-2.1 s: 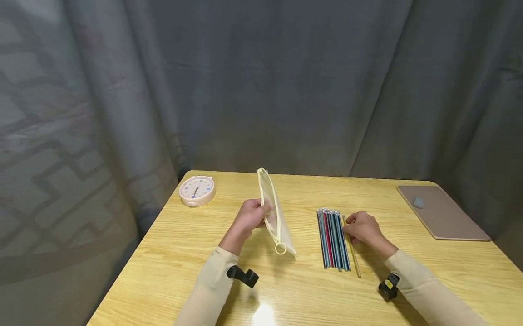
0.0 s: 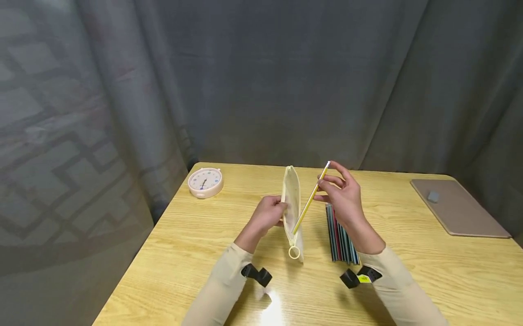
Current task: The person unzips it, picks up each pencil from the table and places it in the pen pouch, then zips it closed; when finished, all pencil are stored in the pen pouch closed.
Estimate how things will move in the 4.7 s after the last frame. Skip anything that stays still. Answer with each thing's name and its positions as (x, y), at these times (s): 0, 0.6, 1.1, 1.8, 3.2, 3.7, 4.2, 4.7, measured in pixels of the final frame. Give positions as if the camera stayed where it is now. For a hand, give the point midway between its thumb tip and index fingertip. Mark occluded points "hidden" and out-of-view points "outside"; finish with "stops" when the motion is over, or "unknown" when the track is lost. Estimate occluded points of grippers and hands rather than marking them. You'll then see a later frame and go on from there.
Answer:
yellow pencil: (311, 198) (299, 198) (296, 201) (295, 209) stops
right hand: (328, 172) (313, 170) (305, 175) (323, 177) (357, 214) (358, 216) (360, 213) (359, 207)

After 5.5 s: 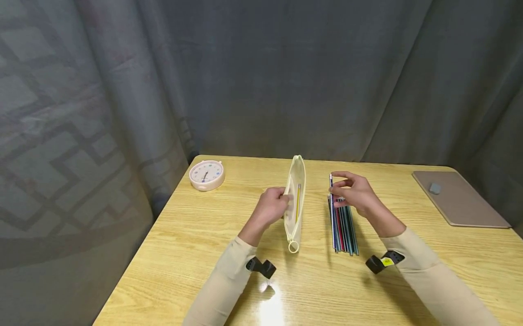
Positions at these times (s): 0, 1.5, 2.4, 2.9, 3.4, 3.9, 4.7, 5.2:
dark blue pencil: (333, 213) (302, 196) (298, 196) (297, 196) (295, 204) (293, 201) stops
right hand: (336, 182) (314, 166) (306, 166) (305, 167) (324, 170) (350, 180) (353, 208) (355, 208)

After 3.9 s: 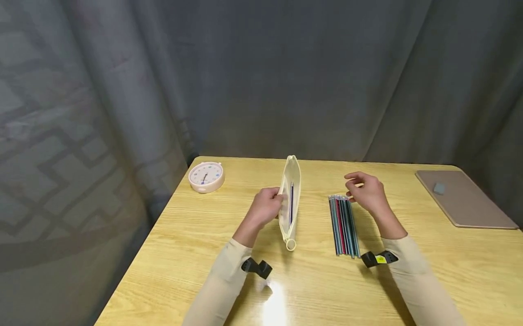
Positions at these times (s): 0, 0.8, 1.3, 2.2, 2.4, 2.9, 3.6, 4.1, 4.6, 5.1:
light blue pencil: (354, 228) (355, 228) (358, 229) (361, 229) (361, 229) (356, 213) (345, 199) (331, 198) (311, 197) (296, 194)
right hand: (351, 181) (355, 209) (357, 210) (359, 209) (360, 209) (358, 193) (352, 177) (340, 175) (321, 174) (306, 169)

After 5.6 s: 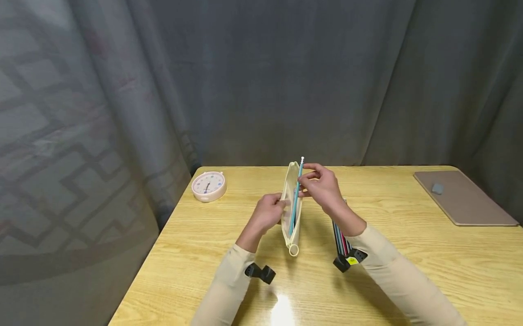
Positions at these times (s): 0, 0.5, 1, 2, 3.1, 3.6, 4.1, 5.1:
black pencil: (356, 230) (356, 230) (356, 230) (356, 230) (356, 230) (354, 228) (359, 230) (337, 218)
right hand: (305, 172) (303, 174) (304, 174) (348, 193) (355, 210) (355, 210) (356, 210) (336, 195)

